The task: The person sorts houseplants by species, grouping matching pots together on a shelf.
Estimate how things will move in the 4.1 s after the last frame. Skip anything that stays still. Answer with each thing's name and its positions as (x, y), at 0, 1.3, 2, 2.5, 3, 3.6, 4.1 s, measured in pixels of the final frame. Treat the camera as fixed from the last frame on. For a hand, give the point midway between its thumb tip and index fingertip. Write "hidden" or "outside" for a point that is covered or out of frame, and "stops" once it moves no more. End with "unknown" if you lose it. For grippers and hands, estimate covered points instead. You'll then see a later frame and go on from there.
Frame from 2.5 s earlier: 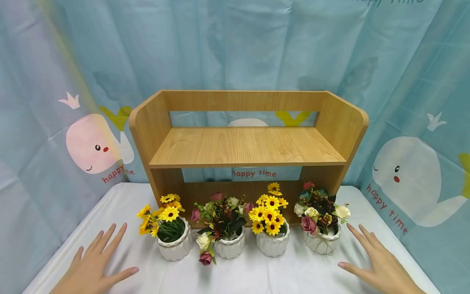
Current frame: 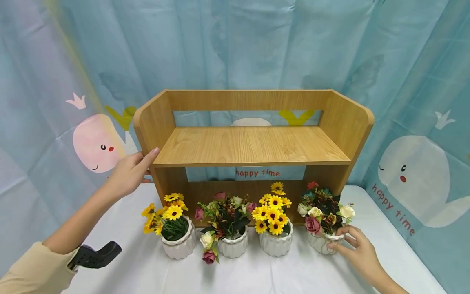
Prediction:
white pot of multicolored roses with twine bow: (325, 223) (332, 228) (326, 219) (325, 217) (319, 204) (303, 168) (284, 146)
right hand: (330, 243) (341, 248) (339, 241) (343, 240) (338, 226) (323, 188) (301, 163)

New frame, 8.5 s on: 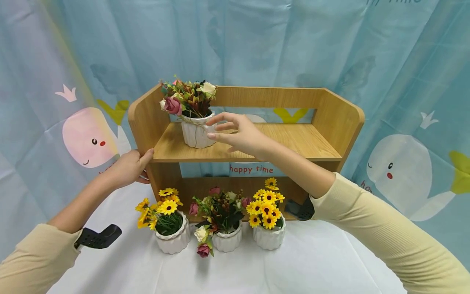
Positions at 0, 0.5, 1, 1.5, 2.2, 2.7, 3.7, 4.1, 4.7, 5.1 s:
right hand: (203, 129) (208, 152) (213, 171) (214, 192) (211, 222) (216, 234) (220, 241) stops

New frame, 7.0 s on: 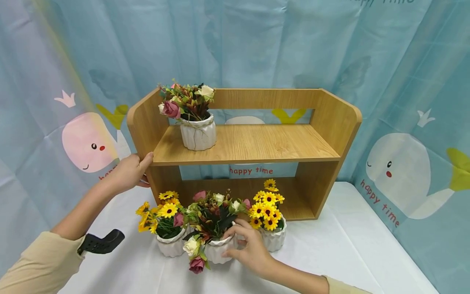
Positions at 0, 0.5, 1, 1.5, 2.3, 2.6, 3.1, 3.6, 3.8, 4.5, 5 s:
white pot of mauve and cream roses: (216, 228) (215, 223) (223, 207) (234, 192) (252, 158) (259, 144) (264, 125) (269, 112) (272, 110) (276, 112) (275, 115)
right hand: (218, 250) (217, 244) (226, 229) (237, 215) (257, 179) (263, 163) (269, 143) (273, 129) (276, 125) stops

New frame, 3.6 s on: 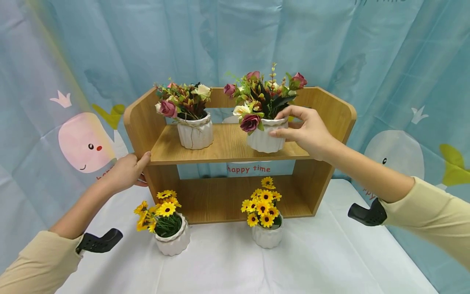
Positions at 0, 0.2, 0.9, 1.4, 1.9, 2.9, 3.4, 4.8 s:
right hand: (270, 127) (272, 123) (274, 123) (275, 125) (278, 122) (283, 157) (281, 180) (270, 224)

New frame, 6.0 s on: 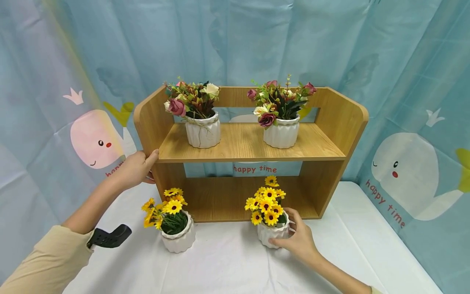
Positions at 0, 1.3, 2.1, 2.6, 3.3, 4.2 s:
white pot of yellow sunflowers: (269, 216) (232, 195) (216, 188) (208, 188) stops
right hand: (272, 226) (235, 204) (216, 195) (208, 195) (210, 195) (206, 214)

